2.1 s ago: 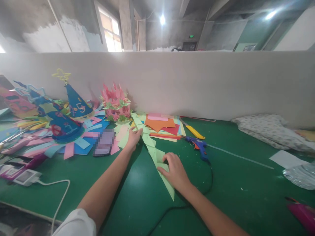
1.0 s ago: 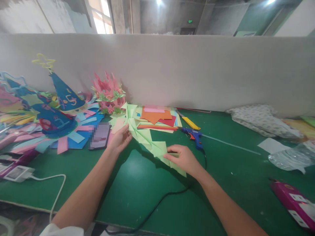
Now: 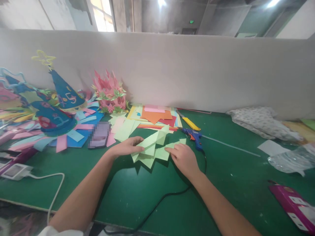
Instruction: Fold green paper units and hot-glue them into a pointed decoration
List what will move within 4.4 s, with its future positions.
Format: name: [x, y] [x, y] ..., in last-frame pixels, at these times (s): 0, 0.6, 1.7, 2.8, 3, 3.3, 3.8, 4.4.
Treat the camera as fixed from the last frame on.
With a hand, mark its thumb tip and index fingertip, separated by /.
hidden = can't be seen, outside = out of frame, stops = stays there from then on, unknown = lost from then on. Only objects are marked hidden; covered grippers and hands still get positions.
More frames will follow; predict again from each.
pointed green origami crown: [153, 148] [158, 140] [161, 149] [163, 155] [164, 157] [161, 160] stops
left hand: [144, 149]/[147, 145] [147, 144]/[150, 133] [142, 131]/[150, 137] [142, 134]/[138, 138] [147, 139]/[147, 138] [151, 148]/[152, 146] [149, 152]/[155, 151] [156, 164]/[158, 154]
right hand: [173, 150]/[166, 150] [173, 143]/[174, 142] [181, 148]/[176, 135] [187, 142]/[187, 149] unknown

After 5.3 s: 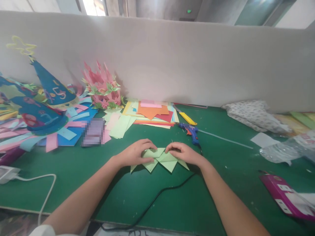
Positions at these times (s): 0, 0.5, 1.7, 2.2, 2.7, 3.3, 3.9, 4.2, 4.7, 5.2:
pointed green origami crown: [159, 158] [160, 158] [161, 160] [161, 161] [160, 161] [160, 169] [172, 161] [167, 155] [165, 154] [165, 155]
left hand: [153, 160]/[158, 151] [154, 163]/[158, 154] [156, 157]/[160, 154] [157, 159]/[160, 155] [157, 160]/[160, 155] [162, 161]/[158, 166] [167, 163]/[168, 161] [169, 162]/[164, 155] [162, 161]/[162, 155] [160, 161]/[160, 158]
right hand: [169, 152]/[166, 153] [170, 151]/[169, 148] [167, 160]/[168, 155] [166, 160]/[168, 156] [166, 156]/[167, 152] [163, 154]/[167, 148] [170, 147]/[164, 141] [169, 164]/[167, 155] [170, 162]/[166, 155] [171, 161]/[167, 155]

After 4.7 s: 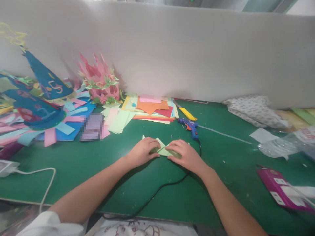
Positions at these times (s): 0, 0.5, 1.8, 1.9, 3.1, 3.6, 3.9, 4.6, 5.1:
blue hot glue gun: [190, 126] [190, 126] [190, 126] [190, 126] [195, 123] [187, 132] [183, 140] [184, 140] [182, 142]
left hand: [161, 155]/[161, 150] [159, 156]/[158, 153] [161, 152]/[160, 154] [161, 153]/[160, 154] [159, 155]/[159, 155] [159, 153]/[159, 152] [159, 152]/[159, 154] stops
right hand: [168, 156]/[165, 150] [169, 155]/[166, 150] [168, 149]/[165, 147] [167, 151]/[165, 147] [195, 133]/[193, 129] [187, 138]/[188, 141] [185, 146]/[188, 149] [187, 149]/[185, 147] [186, 148]/[184, 150]

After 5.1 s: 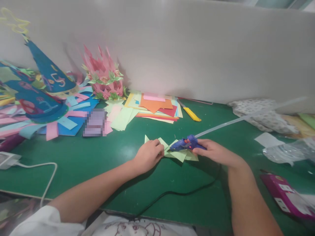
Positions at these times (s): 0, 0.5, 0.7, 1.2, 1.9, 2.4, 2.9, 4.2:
blue hot glue gun: [188, 144] [189, 144] [189, 143] [190, 144] [203, 125] [199, 128] stops
right hand: [191, 149]/[189, 151] [192, 149]/[185, 145] [193, 150]/[186, 145] [192, 151]/[188, 144] [198, 131]/[201, 130] [184, 139]/[184, 140] [173, 156]/[172, 152] [172, 156]/[172, 156]

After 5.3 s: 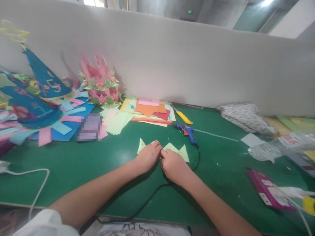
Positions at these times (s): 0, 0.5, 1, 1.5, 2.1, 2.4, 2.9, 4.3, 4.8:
pointed green origami crown: [164, 151] [163, 151] [164, 152] [166, 148] [167, 141] [164, 140] [160, 135] [155, 135] [156, 105]
left hand: [159, 153]/[161, 154] [158, 156]/[161, 155] [164, 162]/[162, 151] [162, 157]/[163, 146] [161, 153]/[160, 138] [146, 142]/[152, 128] [144, 134]/[141, 118] [144, 133]/[144, 127] [151, 107]/[147, 106]
right hand: [164, 160]/[164, 164] [161, 161]/[158, 162] [191, 147]/[187, 147] [193, 148]/[192, 134] [165, 147]/[167, 130] [172, 141]/[174, 126] [173, 139]/[177, 126] [170, 145]/[169, 127] [167, 104]/[169, 98]

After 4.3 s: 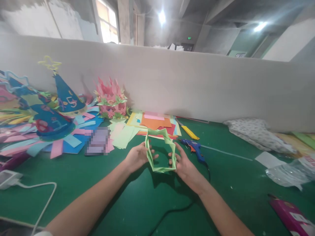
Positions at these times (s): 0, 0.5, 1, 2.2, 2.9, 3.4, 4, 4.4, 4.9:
pointed green origami crown: [161, 151] [161, 121] stops
stack of light green paper slips: [125, 136] [125, 136] [128, 133] [144, 143] [162, 157] [158, 155] [159, 158] stops
left hand: [150, 149]/[150, 143] [157, 123]/[153, 122] [139, 135]/[134, 125] [142, 150]/[143, 135] [152, 158]/[162, 144] [151, 156]/[147, 151] [151, 159]/[150, 153] [152, 159]/[151, 156] [149, 158]/[148, 151]
right hand: [177, 164]/[175, 144] [173, 120]/[174, 114] [176, 156]/[173, 143] [152, 148]/[154, 137] [164, 156]/[166, 143] [170, 156]/[176, 145] [171, 161]/[174, 146] [172, 160]/[173, 147] [171, 159]/[170, 149]

